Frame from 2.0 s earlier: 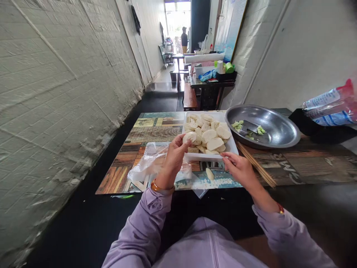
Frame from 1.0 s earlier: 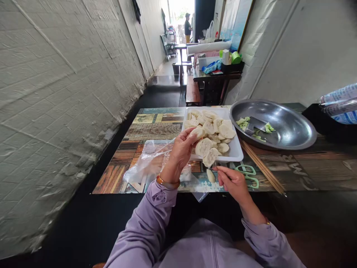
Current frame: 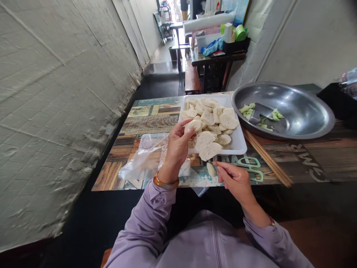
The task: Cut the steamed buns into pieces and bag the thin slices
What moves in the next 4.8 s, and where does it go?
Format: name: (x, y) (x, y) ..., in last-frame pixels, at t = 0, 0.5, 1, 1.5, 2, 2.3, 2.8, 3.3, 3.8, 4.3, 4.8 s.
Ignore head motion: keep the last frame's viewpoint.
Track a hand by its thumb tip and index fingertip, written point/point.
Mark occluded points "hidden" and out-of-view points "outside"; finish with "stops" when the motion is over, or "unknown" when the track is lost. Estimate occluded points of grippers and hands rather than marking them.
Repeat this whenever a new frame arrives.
skewer of steamed bun slices: (209, 149) (210, 150) (210, 149) (210, 149) (213, 153) (215, 156) (214, 159) (214, 162) (217, 165) (218, 164) (212, 164)
oval steamed bun slice: (194, 127) (196, 128) (197, 129) (197, 131) (197, 133) (198, 139) (196, 144) (196, 146) (196, 147) (202, 150) (197, 144)
left hand: (196, 127)/(192, 121) (196, 128)/(196, 122) (199, 131)/(198, 125) (199, 132)/(200, 127) (192, 135)/(198, 128) (198, 141)/(203, 135) (197, 146)/(202, 144) (198, 149)/(201, 140) (198, 152)/(201, 142) (201, 152)/(207, 146) (189, 148)/(198, 139)
right hand: (217, 168)/(212, 164) (219, 170)/(214, 167) (219, 171)/(214, 166) (217, 166)/(211, 163) (219, 171)/(213, 167) (220, 173)/(215, 169) (219, 174)/(214, 172) (218, 175)/(214, 177) (223, 180)/(221, 188) (224, 178)/(221, 186) (214, 177)/(215, 186)

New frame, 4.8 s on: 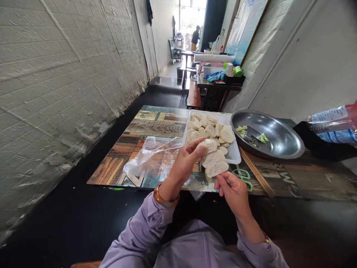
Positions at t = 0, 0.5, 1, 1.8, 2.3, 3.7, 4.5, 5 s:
skewer of steamed bun slices: (215, 166) (195, 168) (195, 167) (191, 167) (190, 167) (204, 145) stops
oval steamed bun slice: (208, 146) (184, 150) (187, 149) (185, 148) (184, 149) (201, 131) stops
clear plastic bag: (152, 160) (152, 160) (152, 160) (164, 157) (153, 165) (144, 160) (140, 162) (152, 153)
left hand: (205, 146)/(208, 143) (190, 151)/(192, 150) (175, 154)/(176, 148) (145, 165)/(149, 167) (126, 176)/(137, 163) (158, 167)/(157, 166) (147, 175)/(149, 175) (150, 177)/(150, 176)
right hand: (217, 176)/(215, 186) (202, 185)/(197, 182) (203, 186)/(199, 184) (200, 184)/(198, 181) (198, 187)/(195, 185) (238, 173)/(233, 167) unknown

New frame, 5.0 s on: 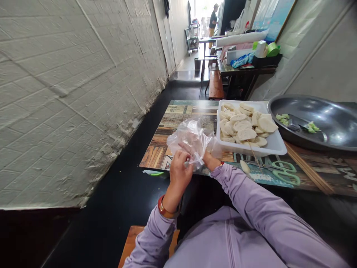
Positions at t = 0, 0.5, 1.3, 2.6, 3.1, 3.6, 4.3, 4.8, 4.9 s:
skewer of steamed bun slices: (245, 132) (245, 132) (250, 131) (192, 144) (184, 148) (176, 146) (175, 136) stops
oval steamed bun slice: (239, 118) (239, 118) (244, 117) hidden (176, 143) (171, 140) (172, 130) stops
left hand: (191, 161)/(191, 160) (186, 148)/(185, 145) (197, 144)/(194, 141) (202, 148)/(205, 145) (188, 163)/(182, 152) (190, 160)/(189, 153) (192, 150)/(189, 143) (215, 155)/(214, 149) (225, 158)/(225, 152)

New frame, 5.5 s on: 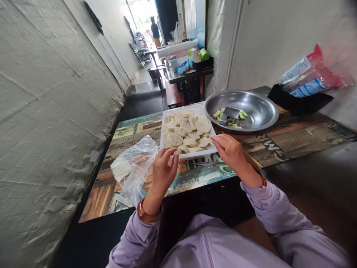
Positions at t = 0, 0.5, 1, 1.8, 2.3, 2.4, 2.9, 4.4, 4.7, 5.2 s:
oval steamed bun slice: hidden hidden hidden (181, 125) (182, 133) (181, 132) (189, 139) (188, 142) stops
bamboo skewer: hidden hidden hidden hidden hidden hidden hidden (252, 169) (267, 175) (270, 187)
left hand: (176, 154)/(178, 150) (183, 137)/(185, 137) (191, 136)/(193, 135) (185, 133)/(188, 128) (182, 137)/(181, 128) (183, 136)/(180, 126) (191, 145)/(189, 132) (245, 178)/(251, 160) (244, 177)/(250, 159) (245, 180)/(249, 160)
right hand: (213, 142)/(207, 138) (223, 139)/(216, 137) (227, 148)/(222, 146) (226, 163)/(221, 160) (240, 152)/(236, 148) (241, 151)/(238, 146) (243, 152)/(243, 147) (259, 173)/(257, 178) (286, 188)/(285, 192) unknown

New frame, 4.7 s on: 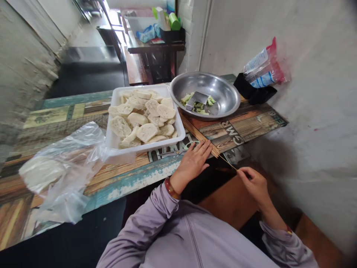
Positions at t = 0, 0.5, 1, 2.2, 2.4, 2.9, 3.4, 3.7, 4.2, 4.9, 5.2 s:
oval steamed bun slice: (147, 132) (147, 132) (147, 132) (108, 119) (107, 119) (106, 124) (108, 124) (109, 124) (111, 123) (119, 128) (119, 130)
bamboo skewer: (226, 161) (227, 172) (229, 190) (158, 176) (139, 171) (125, 145) (124, 143) (124, 143) (127, 140) (129, 139) (130, 142)
left hand: (207, 165)/(213, 148) (208, 168)/(212, 149) (191, 172)/(193, 163) (88, 117)/(104, 111) (86, 116)/(102, 112) (82, 120)/(100, 119) (87, 119)/(101, 119) (88, 119)/(102, 119) (97, 121)/(102, 117) (106, 126)/(110, 121) (92, 123)/(109, 121)

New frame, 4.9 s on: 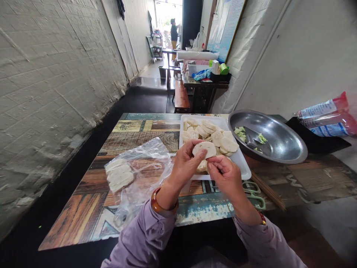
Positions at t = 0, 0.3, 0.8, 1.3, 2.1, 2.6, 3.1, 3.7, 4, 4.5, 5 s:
oval steamed bun slice: (204, 150) (205, 152) (202, 151) (206, 154) (206, 153) (206, 153) (207, 155) (201, 153) (204, 153) (229, 146) (228, 148)
bamboo skewer: (209, 162) (210, 166) (208, 164) (210, 168) (210, 166) (209, 166) (210, 167) (207, 166) (208, 167) (232, 185) (234, 183)
left hand: (209, 150)/(205, 144) (204, 146)/(205, 144) (202, 147)/(203, 145) (209, 150)/(207, 153) (204, 148)/(206, 147) (203, 149)/(206, 147) (206, 151)/(208, 151) (201, 146)/(203, 146) (204, 148)/(205, 155) (201, 155)/(205, 152) (197, 161)/(212, 160)
right hand: (208, 164)/(206, 163) (209, 166)/(207, 165) (208, 166)/(206, 166) (209, 164)/(209, 168) (211, 165)/(205, 166) (209, 165)/(207, 167) (209, 163)/(209, 170) (206, 167)/(204, 167) (208, 164)/(206, 168) (227, 156)/(226, 163) (227, 157)/(225, 162)

